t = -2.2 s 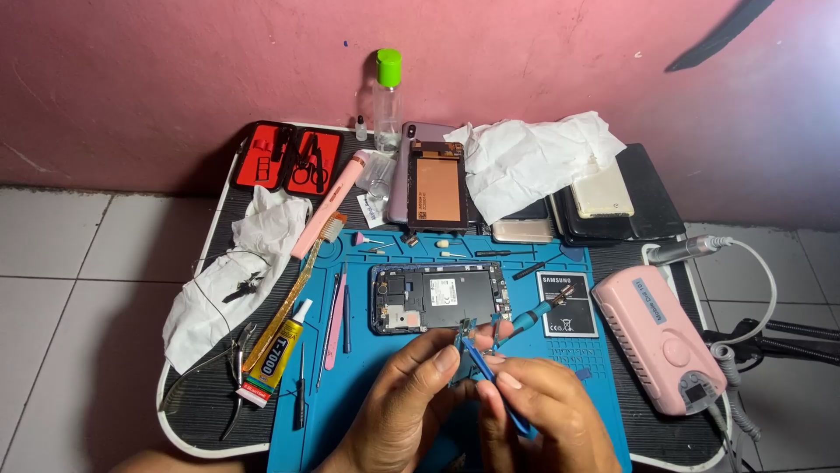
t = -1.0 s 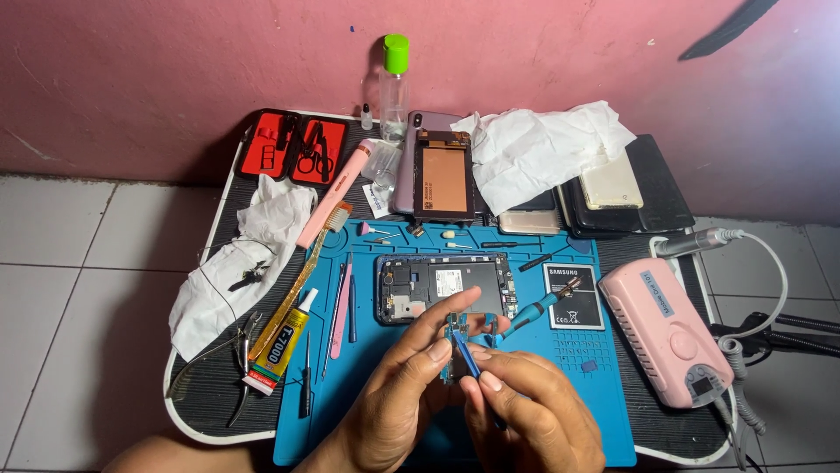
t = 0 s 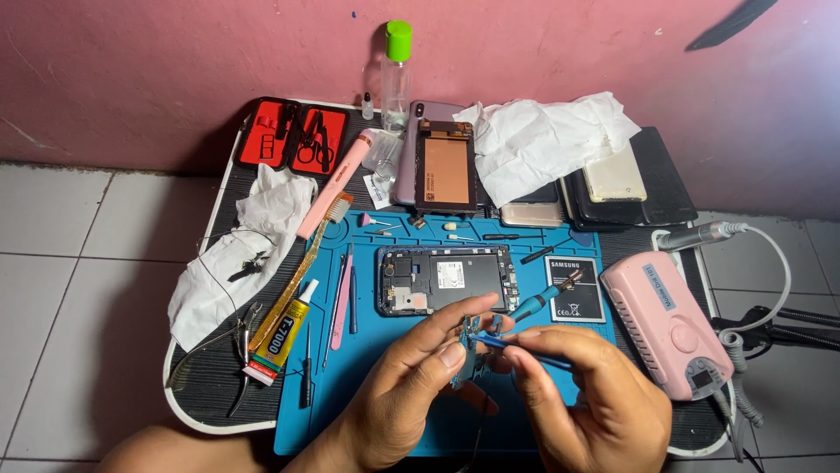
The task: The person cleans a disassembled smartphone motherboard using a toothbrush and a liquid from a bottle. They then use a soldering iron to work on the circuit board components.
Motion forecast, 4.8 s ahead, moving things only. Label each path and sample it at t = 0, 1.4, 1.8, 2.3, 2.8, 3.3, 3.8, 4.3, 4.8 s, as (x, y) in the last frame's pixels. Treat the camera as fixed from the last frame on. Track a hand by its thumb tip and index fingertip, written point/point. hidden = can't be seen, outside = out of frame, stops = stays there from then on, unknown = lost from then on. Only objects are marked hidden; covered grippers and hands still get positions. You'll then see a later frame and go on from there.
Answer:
blue smartphone motherboard: (470, 349) (462, 350) (464, 354) (265, 260) (232, 254) (351, 302) (429, 330) (384, 286) (441, 268)
blue plastic pry stick: (520, 351) hidden hidden hidden hidden hidden hidden (520, 391) hidden
left hand: (457, 349)/(493, 299) (450, 339)/(484, 300) (447, 334)/(480, 287) (230, 252)/(280, 213) (198, 248)/(247, 208) (317, 286)/(371, 245) (397, 311)/(445, 281) (352, 277)/(382, 236) (387, 314)/(385, 257)
right hand: (516, 352)/(523, 337) (482, 335)/(482, 313) (507, 314)/(500, 330) (441, 230)/(444, 252) (423, 227)/(437, 235) (449, 354)/(434, 391) (567, 360)/(541, 348) (488, 406)/(486, 366) (552, 338)/(544, 349)

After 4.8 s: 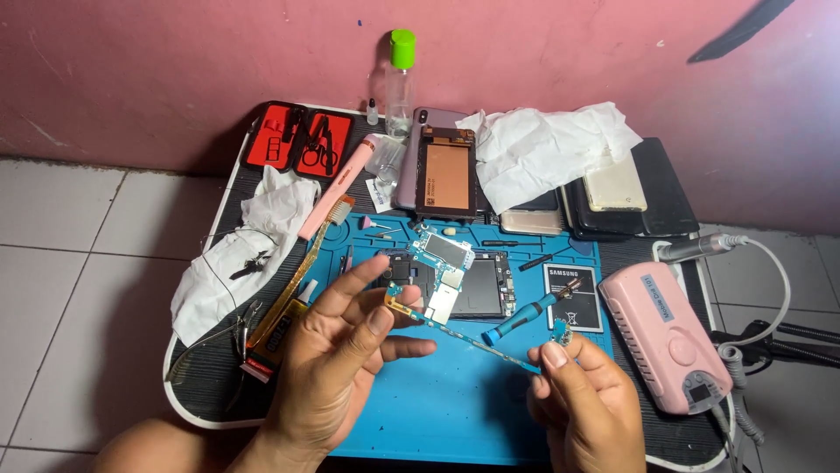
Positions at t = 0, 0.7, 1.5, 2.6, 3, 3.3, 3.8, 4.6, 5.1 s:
blue smartphone motherboard: (440, 273) (446, 279) (450, 282) (451, 284) (440, 305) (425, 362) (430, 364) (309, 306) (285, 293)
left hand: (383, 317)/(384, 260) (394, 323)/(400, 288) (400, 334)/(399, 298) (403, 338)/(403, 304) (394, 324)/(397, 301) (394, 323)/(402, 302) (394, 318)/(407, 288) (284, 265)/(282, 239) (260, 255)/(254, 238)
right hand: (550, 348)/(541, 359) (579, 357)/(546, 357) (590, 359)/(556, 352) (589, 359)/(560, 353) (566, 363)/(548, 341) (566, 361)/(555, 326) (582, 357)/(561, 301) (521, 428)/(508, 399) (456, 431)/(434, 387)

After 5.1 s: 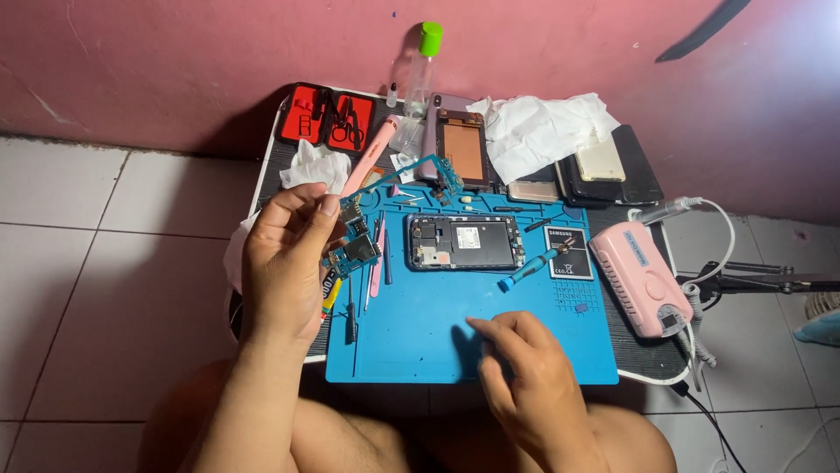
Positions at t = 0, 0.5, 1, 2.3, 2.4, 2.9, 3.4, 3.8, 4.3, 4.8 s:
blue smartphone motherboard: (350, 239) (323, 228) (362, 245) (272, 211) (283, 216) (321, 229) (318, 228) (334, 238) (369, 252) (400, 272)
orange toothbrush: (371, 180) (371, 180) (371, 180) (489, 293) (522, 366) (462, 422) (479, 414) (504, 407) (524, 378) (479, 386)
left hand: (332, 205)/(324, 192) (298, 190)/(288, 182) (345, 206)/(333, 196) (235, 177)/(224, 173) (248, 182)/(239, 179) (291, 194)/(279, 191) (288, 193)/(276, 190) (305, 199)/(294, 197) (346, 212)/(333, 208) (386, 227)/(379, 221)
right hand: (491, 354)/(471, 320) (530, 324)/(522, 302) (500, 302)/(482, 275) (503, 338)/(486, 290) (550, 437)/(519, 347) (479, 446)/(473, 434) (495, 429)/(484, 420) (505, 427)/(501, 408) (529, 409)/(525, 378) (470, 403)/(476, 386)

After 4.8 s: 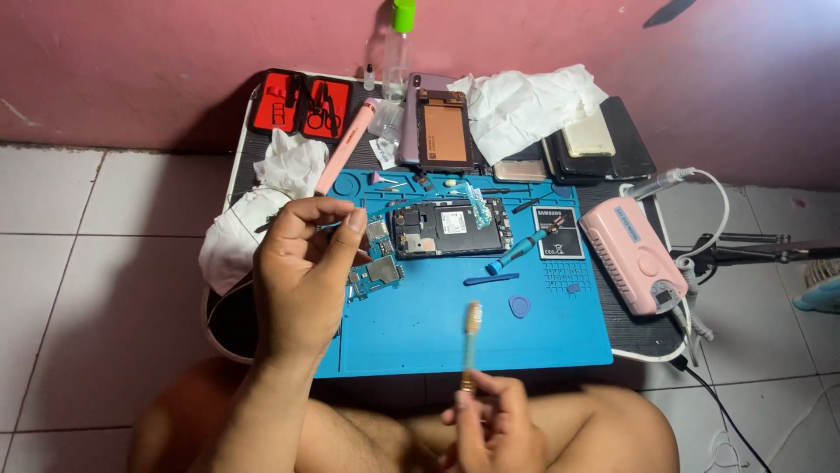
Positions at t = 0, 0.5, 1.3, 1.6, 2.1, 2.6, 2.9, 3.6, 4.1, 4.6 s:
blue smartphone motherboard: (377, 263) (378, 263) (416, 332) (431, 335) (439, 333) (448, 332) (446, 321) (441, 326) stops
orange toothbrush: (467, 376) (426, 374) (593, 351) (529, 293) (578, 243) (546, 174) (542, 202) (370, 239) (468, 292) (476, 316)
left hand: (359, 217)/(351, 211) (359, 223)/(350, 210) (416, 300)/(437, 292) (438, 305)/(452, 291) (460, 372)/(474, 305) (460, 340)/(461, 307) (468, 333)/(461, 309) outside/(217, 394) outside/(338, 419) (418, 76)/(402, 5)
right hand: (460, 393)/(467, 375) (425, 395)/(428, 375) (597, 375)/(592, 345) (530, 325)/(532, 302) (561, 277)/(566, 279) (574, 196)/(574, 206) (548, 220)/(545, 239) (381, 271)/(370, 269) (484, 309)/(479, 300) (486, 341)/(476, 325)

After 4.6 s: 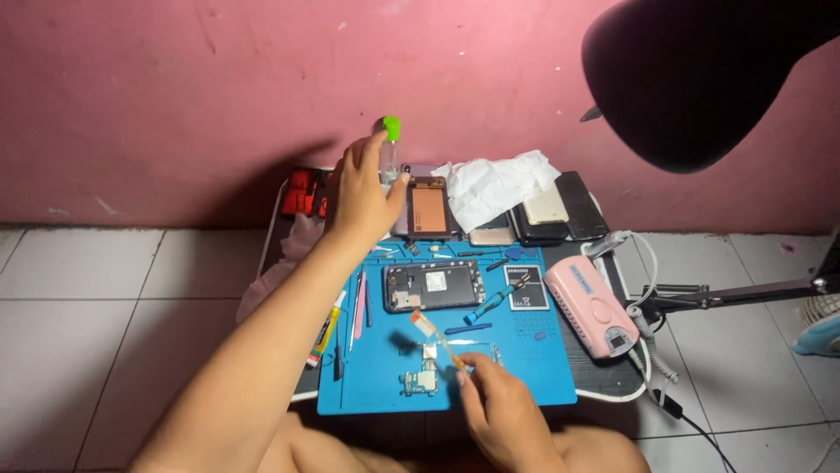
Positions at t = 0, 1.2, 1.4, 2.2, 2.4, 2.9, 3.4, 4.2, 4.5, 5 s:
blue smartphone motherboard: (425, 371) (425, 371) (425, 371) (425, 371) (425, 371) (425, 371) (425, 371) (421, 375) (423, 364) (452, 327)
orange toothbrush: (453, 357) (450, 402) (437, 407) (435, 416) (436, 415) (469, 378) (506, 364) (432, 355) (436, 350) (496, 326)
clear bottle with green cap: (390, 150) (394, 360) (382, 353) (386, 387) (401, 387) (376, 275) (395, 140) (381, 145) stops
left hand: (400, 175)/(385, 133) (415, 370)/(416, 340) (405, 363)/(397, 336) (403, 406)/(413, 379) (408, 398)/(408, 373) (390, 279)/(391, 253) (387, 124)/(387, 96) (387, 150)/(385, 113) (346, 139)/(333, 109) (399, 289)/(464, 270)
right hand: (460, 378)/(455, 366) (454, 421)/(435, 380) (444, 433)/(423, 395) (443, 444)/(424, 406) (443, 444)/(425, 403) (477, 408)/(461, 372) (505, 384)/(504, 374) (431, 396)/(431, 328) (430, 390)/(436, 315) (480, 361)/(492, 313)

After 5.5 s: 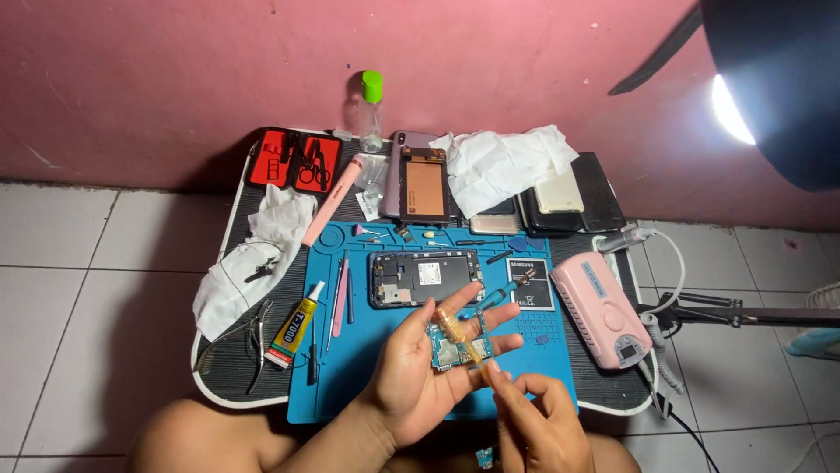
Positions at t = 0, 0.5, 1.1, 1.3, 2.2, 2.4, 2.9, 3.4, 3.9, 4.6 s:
blue smartphone motherboard: (457, 344) (432, 351) (422, 343) (418, 338) (409, 322) (410, 315) (414, 326) (415, 338) (407, 330) (400, 323)
orange toothbrush: (478, 361) (460, 368) (448, 393) (456, 381) (450, 365) (443, 369) (435, 363) (467, 336) (471, 344) (470, 363)
left hand: (432, 299)/(482, 286) (370, 287)/(435, 284) (347, 283)/(424, 288) (342, 288)/(418, 285) (339, 281)/(421, 256) (340, 275)/(424, 252) (343, 282)/(423, 253) (357, 284)/(441, 268) (356, 274)/(431, 262) (359, 271)/(423, 254)
right hand: (506, 401)/(495, 367) (485, 404)/(475, 370) (488, 420)/(467, 386) (481, 418)/(465, 385) (474, 398)/(464, 365) (464, 401)/(454, 367) (461, 395)/(448, 359) (487, 370)/(481, 336) (489, 379)/(484, 343) (490, 395)/(484, 363)

